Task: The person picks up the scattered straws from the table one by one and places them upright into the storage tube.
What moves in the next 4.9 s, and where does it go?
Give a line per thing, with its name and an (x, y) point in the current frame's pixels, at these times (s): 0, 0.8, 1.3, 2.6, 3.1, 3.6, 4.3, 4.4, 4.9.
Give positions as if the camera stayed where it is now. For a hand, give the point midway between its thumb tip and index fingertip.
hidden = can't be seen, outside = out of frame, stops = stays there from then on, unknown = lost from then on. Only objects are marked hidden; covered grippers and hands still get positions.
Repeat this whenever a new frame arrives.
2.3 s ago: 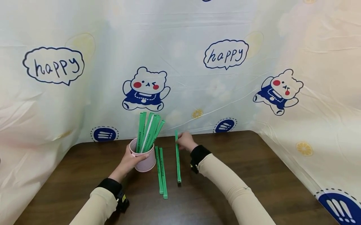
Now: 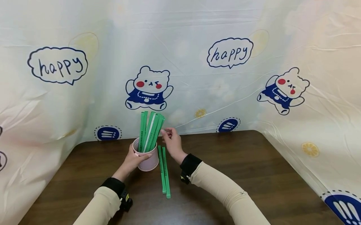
green paper-wrapped straw: (166, 173) (166, 173) (166, 173) (174, 161) (183, 128) (167, 112) (147, 128) (147, 131) hidden
right hand: (157, 131) (161, 149) (160, 155) (165, 143) (175, 112) (162, 96) (141, 118) (142, 121) (146, 132)

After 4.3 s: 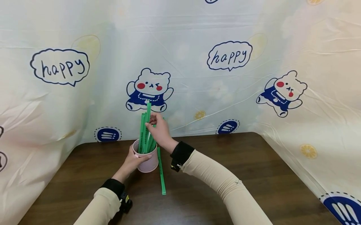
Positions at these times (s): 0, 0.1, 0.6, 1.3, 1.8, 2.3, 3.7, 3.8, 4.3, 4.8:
green paper-wrapped straw: (161, 171) (161, 171) (161, 171) (161, 171) (161, 171) (161, 171) (176, 126) (176, 117) (161, 116) (155, 138)
right hand: (142, 119) (143, 122) (147, 133) (151, 133) (157, 140) (155, 156) (172, 113) (173, 105) (157, 107) (150, 130)

